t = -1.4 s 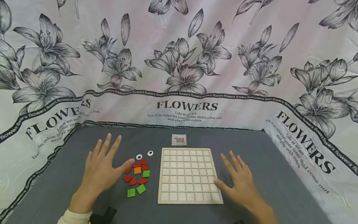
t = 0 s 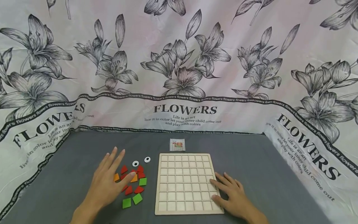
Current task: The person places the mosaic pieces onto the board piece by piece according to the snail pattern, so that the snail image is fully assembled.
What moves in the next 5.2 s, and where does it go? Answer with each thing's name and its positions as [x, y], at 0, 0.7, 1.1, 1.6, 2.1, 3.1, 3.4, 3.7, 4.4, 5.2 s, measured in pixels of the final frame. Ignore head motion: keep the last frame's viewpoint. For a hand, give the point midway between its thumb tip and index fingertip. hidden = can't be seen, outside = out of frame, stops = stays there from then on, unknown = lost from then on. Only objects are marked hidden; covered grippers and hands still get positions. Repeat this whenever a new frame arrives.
red quarter-circle tile: [142, 175] [142, 175] [142, 175] [142, 175] [142, 175] [142, 175] [142, 174] [146, 168] [183, 160] [203, 170]
left hand: [134, 161] [136, 163] [141, 169] [145, 172] [146, 174] [148, 172] [148, 171] [151, 167] [187, 160] [208, 166]

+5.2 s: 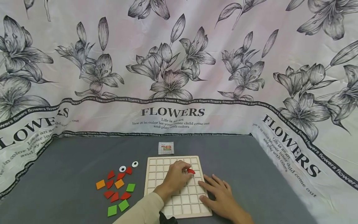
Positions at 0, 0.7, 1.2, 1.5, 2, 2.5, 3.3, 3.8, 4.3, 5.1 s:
red quarter-circle tile: [125, 196] [125, 196] [125, 196] [125, 196] [125, 196] [125, 196] [125, 195] [126, 190] [128, 189] [173, 181]
left hand: [196, 168] [194, 170] [188, 163] [177, 162] [149, 170] [132, 182] [131, 191] [135, 188] [134, 185] [178, 178]

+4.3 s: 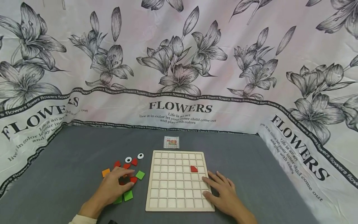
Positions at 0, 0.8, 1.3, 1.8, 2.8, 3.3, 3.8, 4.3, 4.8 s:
red quarter-circle tile: [134, 180] [179, 176] [194, 171] [197, 174] [195, 176] stops
left hand: [140, 177] [183, 173] [199, 168] [202, 171] [200, 172] [193, 165] [166, 158] [136, 160] [131, 168]

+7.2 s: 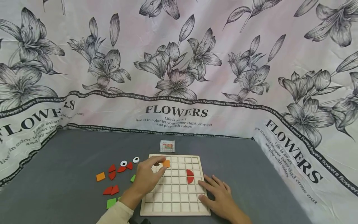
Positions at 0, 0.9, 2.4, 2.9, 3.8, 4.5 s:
orange square tile: [166, 164] [183, 171] stops
left hand: [171, 162] [187, 168] [160, 157] [118, 159] [105, 172] [104, 174]

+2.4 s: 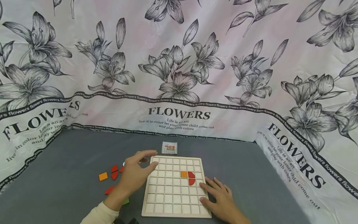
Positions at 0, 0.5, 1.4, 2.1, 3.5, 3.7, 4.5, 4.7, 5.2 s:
orange square tile: [103, 176] [103, 176] [103, 176] [103, 176] [164, 169] [171, 168] [186, 178] [185, 179] [186, 181]
left hand: [162, 158] [122, 158] [108, 171] [107, 174] [167, 168] [175, 168] [189, 176] stops

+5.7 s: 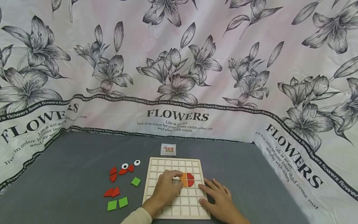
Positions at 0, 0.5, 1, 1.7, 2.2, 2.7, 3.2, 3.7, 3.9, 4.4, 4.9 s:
red quarter-circle tile: [109, 193] [109, 193] [109, 193] [109, 193] [109, 193] [109, 193] [109, 190] [109, 181] [113, 179] [131, 168] [155, 161]
left hand: [187, 177] [181, 170] [158, 169] [118, 173] [114, 179] [117, 186] [116, 185] [116, 179] [120, 178] [138, 168] [161, 161]

